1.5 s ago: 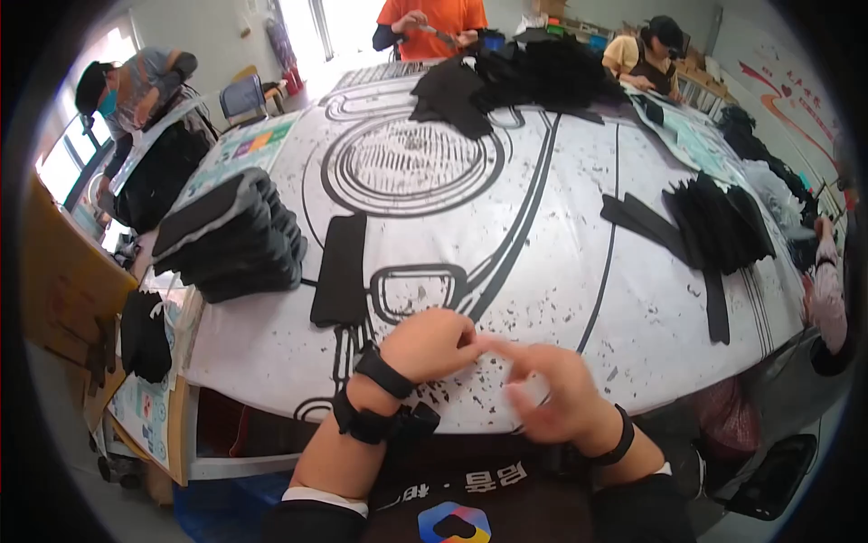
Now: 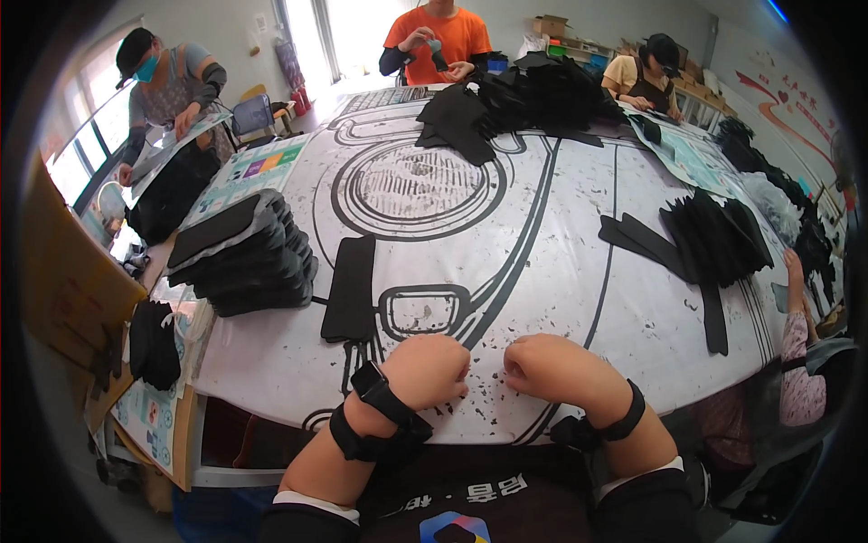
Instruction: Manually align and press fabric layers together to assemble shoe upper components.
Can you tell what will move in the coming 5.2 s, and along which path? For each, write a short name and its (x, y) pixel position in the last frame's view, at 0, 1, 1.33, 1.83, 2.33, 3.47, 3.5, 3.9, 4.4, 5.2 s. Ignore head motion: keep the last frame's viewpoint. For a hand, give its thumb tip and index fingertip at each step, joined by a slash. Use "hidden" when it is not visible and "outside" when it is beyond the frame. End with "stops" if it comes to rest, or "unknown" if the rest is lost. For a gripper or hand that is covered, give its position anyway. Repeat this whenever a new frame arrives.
left hand: (461, 388)/(453, 377) (454, 406)/(452, 395) (444, 392)/(441, 377) (459, 362)/(441, 353) (482, 297)/(479, 289) (504, 336)/(477, 348) (505, 335)/(477, 349) (498, 350)/(477, 358) (504, 369)/(487, 378) (503, 350)/(495, 371)
right hand: (511, 380)/(516, 371) (506, 396)/(493, 379) (526, 393)/(521, 381) (508, 364)/(520, 355) (510, 325)/(520, 321) (560, 294)/(556, 344) (560, 293)/(555, 345) (548, 300)/(546, 352) (546, 303)/(548, 355) (546, 298)/(542, 343)

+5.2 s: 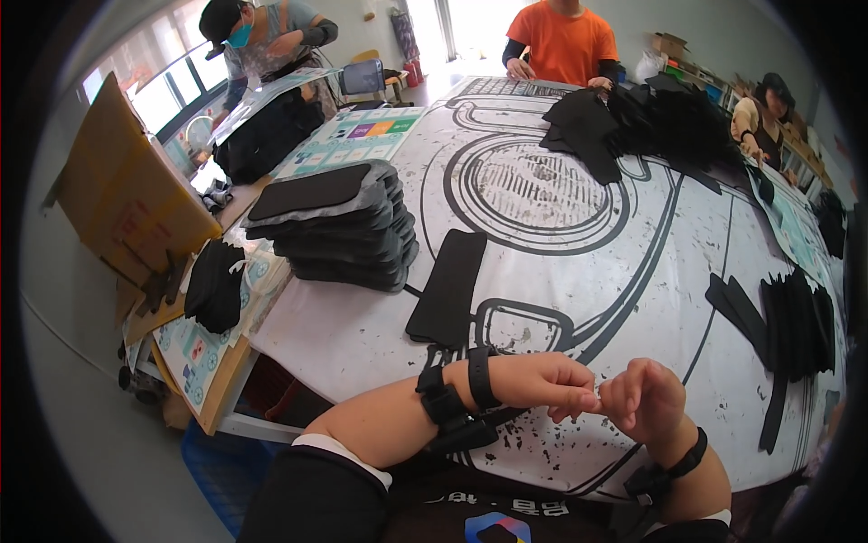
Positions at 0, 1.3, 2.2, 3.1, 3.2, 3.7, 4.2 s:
left hand: (596, 402)/(579, 418) (276, 298)/(389, 118) (605, 298)/(608, 290) (598, 322)/(606, 320) (600, 329)/(606, 326) (603, 359)/(604, 352) (605, 358)/(606, 355)
right hand: (653, 359)/(635, 405) (674, 332)/(633, 294) (536, 462)/(513, 454) (666, 333)/(681, 271) (651, 344)/(653, 285) (621, 368)/(609, 359) (632, 369)/(624, 354)

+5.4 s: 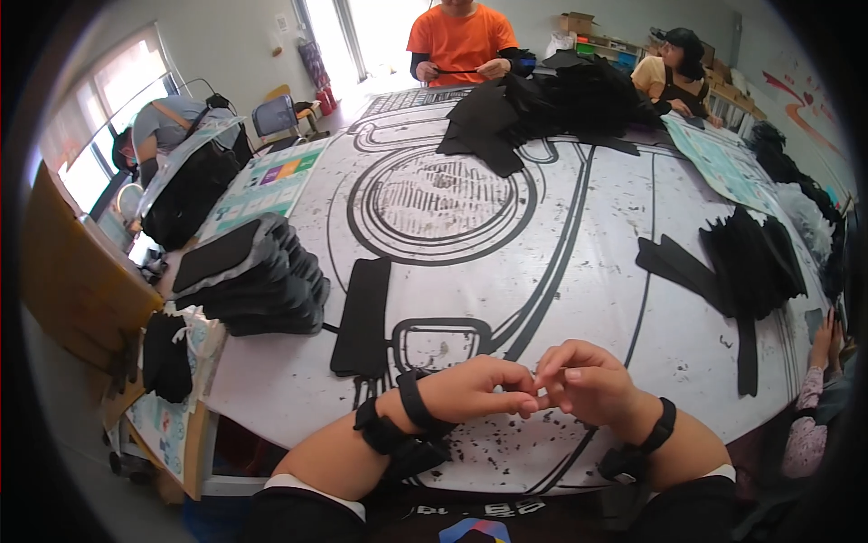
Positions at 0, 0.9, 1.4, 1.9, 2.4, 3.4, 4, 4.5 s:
teal fruit-print board: (183, 153) (183, 153) (183, 153) (183, 153) (183, 153) (183, 153) (183, 153) (544, 157)
grey fabric piece: hidden hidden hidden hidden hidden hidden (324, 42) (612, 209)
left hand: (529, 410)/(527, 409) (548, 406)/(542, 408) (549, 402)/(543, 407) (550, 403)/(545, 407) (553, 403)/(550, 407) (554, 411)/(553, 410) (502, 313)/(514, 326) (437, 293)/(456, 276)
right hand: (570, 375)/(550, 371) (586, 373)/(567, 372) (586, 367)/(569, 365) (582, 371)/(564, 370) (581, 370)/(564, 370) (580, 374)/(563, 372) (572, 318)/(560, 304) (665, 194)/(644, 188)

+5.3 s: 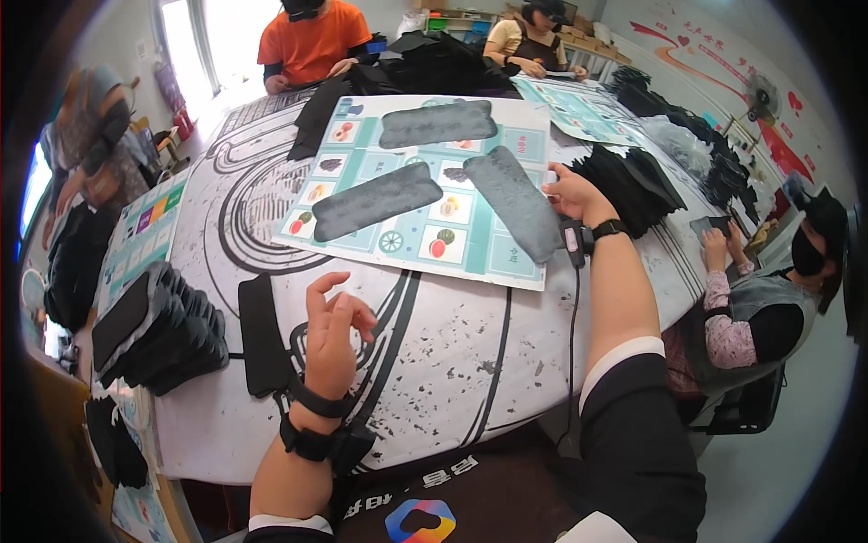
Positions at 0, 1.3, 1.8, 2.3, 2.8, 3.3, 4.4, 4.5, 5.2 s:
teal fruit-print board: (427, 183) (414, 205) stops
grey fabric piece: (515, 201) (529, 201) (525, 221) (568, 204) (559, 293) (401, 413) (410, 398) (413, 396) (406, 398)
left hand: (340, 297)/(348, 277) (348, 300)/(355, 275) (358, 302)/(358, 278) (446, 300)/(433, 274) (450, 335)/(471, 280) (344, 459)/(356, 444) (353, 463)/(357, 457) (354, 461)/(357, 455) (323, 448)/(312, 439)
right hand: (541, 187)/(538, 167) (515, 262)/(519, 251) (523, 225)/(538, 224) (587, 194)/(585, 193) (623, 271)/(592, 270) (427, 337)/(415, 364) (488, 337)/(486, 336) (495, 333)/(494, 333) (500, 331)/(498, 333)

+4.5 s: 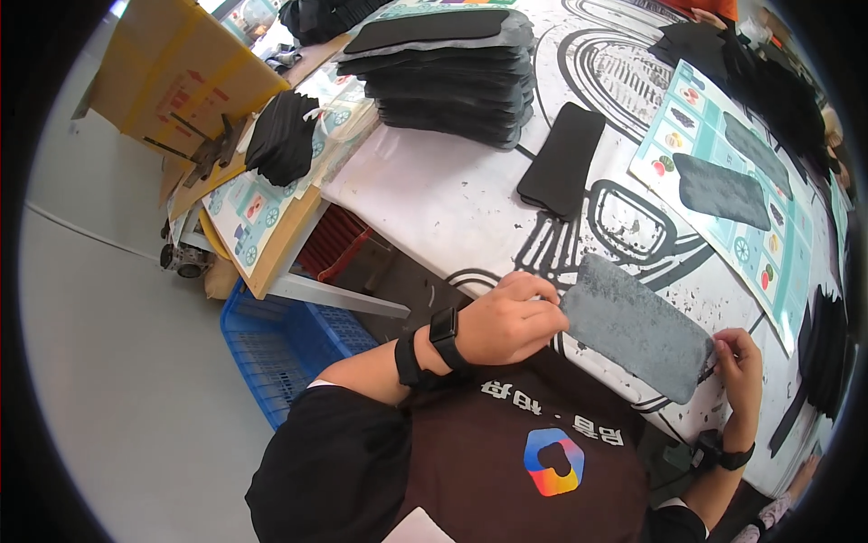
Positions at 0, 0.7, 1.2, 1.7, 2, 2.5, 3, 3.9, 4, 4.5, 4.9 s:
black fabric piece: (563, 159) (563, 159) (567, 154) (564, 154) (567, 154) (558, 152) (699, 373) (654, 356) (651, 349) (636, 335) (638, 335)
left hand: (547, 329)/(564, 329) (548, 295)/(554, 279) (550, 207)/(526, 175) (555, 209)/(557, 189) (550, 207)/(557, 188) (544, 172)/(549, 162) (611, 423)/(622, 382) (560, 370)/(573, 360) (567, 366)/(578, 352) (548, 321)/(548, 258) (563, 302)/(541, 305)
right hand: (717, 347)/(717, 346) (720, 349)/(718, 349) (741, 339)/(744, 324) (746, 379)/(754, 365) (728, 401)/(733, 393) (714, 398)/(713, 395) (742, 418)/(735, 348) (708, 411)/(717, 397) (704, 413)/(709, 403) (686, 393)/(701, 381) (683, 397)/(688, 398)

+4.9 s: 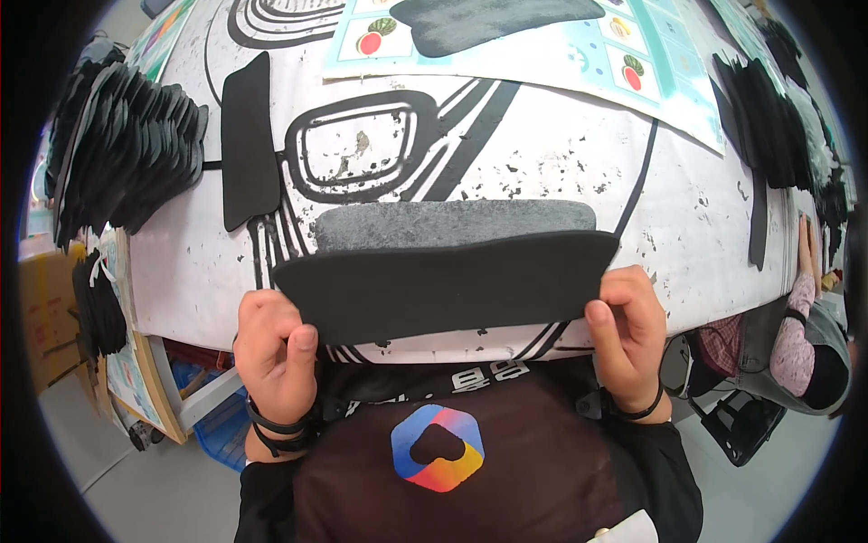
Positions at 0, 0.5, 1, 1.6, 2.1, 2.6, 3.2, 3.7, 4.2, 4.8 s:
black fabric piece: (448, 286) (446, 269) (452, 270) (450, 270) (455, 265) (452, 264) (462, 267) (453, 269) stops
left hand: (319, 319)/(305, 333) (322, 303)/(313, 315) (324, 303)/(312, 320) (320, 300)/(313, 319) (348, 298)/(336, 312) (344, 296)/(333, 312) (350, 298)/(339, 315) (332, 300)/(317, 315) stops
right hand: (585, 307)/(592, 306) (580, 293)/(585, 301) (582, 296)/(589, 305) (579, 296)/(587, 303) (599, 292)/(603, 299) (593, 292)/(601, 300) (599, 297)/(607, 303) (579, 295)/(589, 303) (575, 286)/(586, 292) (579, 302)/(605, 289)

